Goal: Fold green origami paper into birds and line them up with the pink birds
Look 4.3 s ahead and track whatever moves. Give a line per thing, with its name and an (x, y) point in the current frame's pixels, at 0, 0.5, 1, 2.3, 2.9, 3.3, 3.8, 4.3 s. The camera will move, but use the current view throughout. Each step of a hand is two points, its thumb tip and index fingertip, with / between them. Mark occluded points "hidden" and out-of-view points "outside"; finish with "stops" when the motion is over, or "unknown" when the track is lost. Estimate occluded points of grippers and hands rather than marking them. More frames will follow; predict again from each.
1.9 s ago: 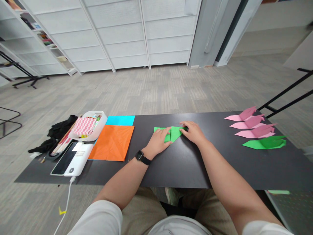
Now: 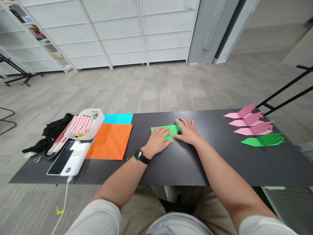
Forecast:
left hand: (172, 142)/(171, 135) (172, 142)/(171, 135) (172, 142)/(171, 135) (169, 138)/(171, 134) (170, 140)/(171, 134) (171, 141)/(173, 135) (167, 133)/(168, 128) (167, 133)/(167, 128)
right hand: (173, 136)/(176, 120) (179, 127)/(184, 117) (183, 124)/(187, 117) (173, 139)/(175, 135) (188, 122)/(191, 116) (178, 127)/(176, 125) (180, 127)/(179, 127) (176, 137)/(180, 138)

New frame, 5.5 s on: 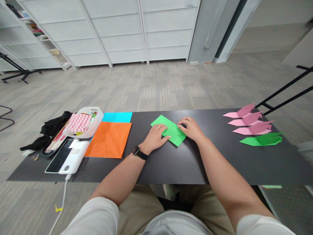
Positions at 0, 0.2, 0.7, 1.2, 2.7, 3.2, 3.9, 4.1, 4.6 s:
green origami paper: (169, 130) (169, 130) (167, 127) (166, 127) (166, 126) (169, 118) (171, 131) (171, 131) (166, 125)
left hand: (170, 137)/(169, 130) (171, 138)/(169, 130) (168, 134)/(167, 129) (167, 134)/(166, 128) (168, 134)/(168, 133) (161, 123)/(162, 122) (164, 132)/(163, 126) (166, 134)/(168, 129) (167, 133)/(166, 129)
right hand: (179, 126)/(177, 126) (179, 126)/(177, 125) (180, 122)/(177, 124) (176, 129)/(175, 123) (177, 135)/(174, 129) (184, 119)/(182, 113) (178, 128)/(178, 117) (179, 128)/(177, 118) (183, 128)/(176, 125)

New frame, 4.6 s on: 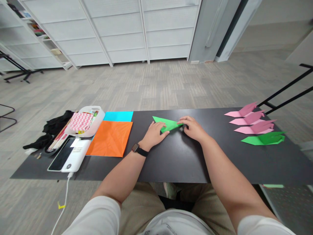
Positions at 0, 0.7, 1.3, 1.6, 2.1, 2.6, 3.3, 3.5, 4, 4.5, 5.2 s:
green origami paper: (167, 124) (170, 129) (170, 129) (170, 129) (170, 129) (170, 129) (168, 127) (168, 128) (169, 128) (170, 128) (173, 128)
left hand: (168, 132)/(167, 128) (172, 138)/(170, 134) (170, 139)/(168, 135) (170, 139)/(169, 135) (171, 139)/(172, 134) (172, 139)/(172, 135) (171, 138)/(171, 130) (171, 138)/(171, 130) (171, 138)/(171, 131) (170, 136)/(173, 132) (168, 136)/(173, 131)
right hand: (185, 128)/(177, 124) (180, 127)/(180, 127) (179, 127)/(179, 126) (178, 126)/(179, 126) (178, 126)/(178, 125) (178, 126)/(178, 125) (171, 135)/(172, 116) (172, 133)/(175, 115) (181, 123)/(188, 112) (184, 119)/(184, 114) (178, 125)/(178, 125)

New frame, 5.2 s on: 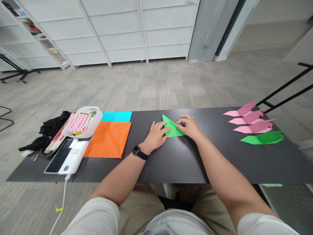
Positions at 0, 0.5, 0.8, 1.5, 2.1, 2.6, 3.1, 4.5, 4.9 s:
green origami paper: (172, 128) (172, 119) (172, 120) (173, 119) (173, 119) (174, 119) (173, 122) (168, 138) (169, 138)
left hand: (167, 136)/(172, 131) (165, 130)/(164, 123) (163, 127)/(163, 125) (163, 125)/(163, 123) (163, 124)/(162, 125) (164, 125)/(165, 124) stops
right hand: (177, 125)/(177, 125) (180, 119)/(180, 120) (179, 120)/(179, 121) (178, 121)/(179, 122) (177, 124)/(179, 124) (175, 125)/(174, 126) (174, 127)/(173, 128) (174, 128)/(171, 119) (175, 131)/(171, 122)

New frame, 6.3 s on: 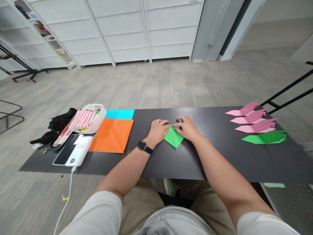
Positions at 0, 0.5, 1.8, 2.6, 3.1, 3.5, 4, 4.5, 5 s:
green origami paper: (173, 136) (173, 136) (174, 137) (175, 136) (171, 131) (169, 128) stops
left hand: (169, 130)/(173, 128) (163, 136)/(167, 137) (173, 135)/(174, 127) (173, 135)/(174, 129) (168, 129)/(170, 125) (166, 126)/(168, 126) (167, 128)/(170, 125) stops
right hand: (176, 128)/(171, 126) (175, 128)/(172, 125) (176, 128)/(173, 128) (191, 136)/(187, 134) (178, 120)/(175, 118) (184, 126)/(174, 122) (180, 125)/(173, 122) stops

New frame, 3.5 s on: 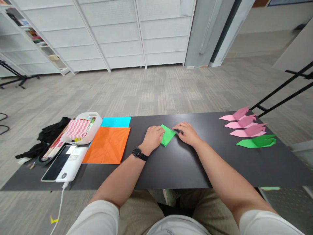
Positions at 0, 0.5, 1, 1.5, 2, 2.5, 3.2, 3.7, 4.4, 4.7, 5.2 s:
left hand: (163, 134)/(165, 134) (165, 136)/(167, 132) (166, 136)/(167, 133) (165, 136)/(167, 131) (167, 138)/(170, 137) (168, 140)/(171, 136) (168, 141)/(173, 138) (169, 138)/(171, 138) (171, 141)/(170, 138) (171, 141)/(171, 134) (171, 140)/(172, 136)
right hand: (181, 133)/(172, 129) (178, 131)/(171, 129) (176, 131)/(171, 130) (179, 132)/(170, 129) (177, 131)/(172, 131) (178, 133)/(173, 131) (179, 133)/(175, 132) (176, 131)/(175, 131) (174, 131)/(173, 131) (174, 130)/(173, 130) (177, 127)/(177, 127)

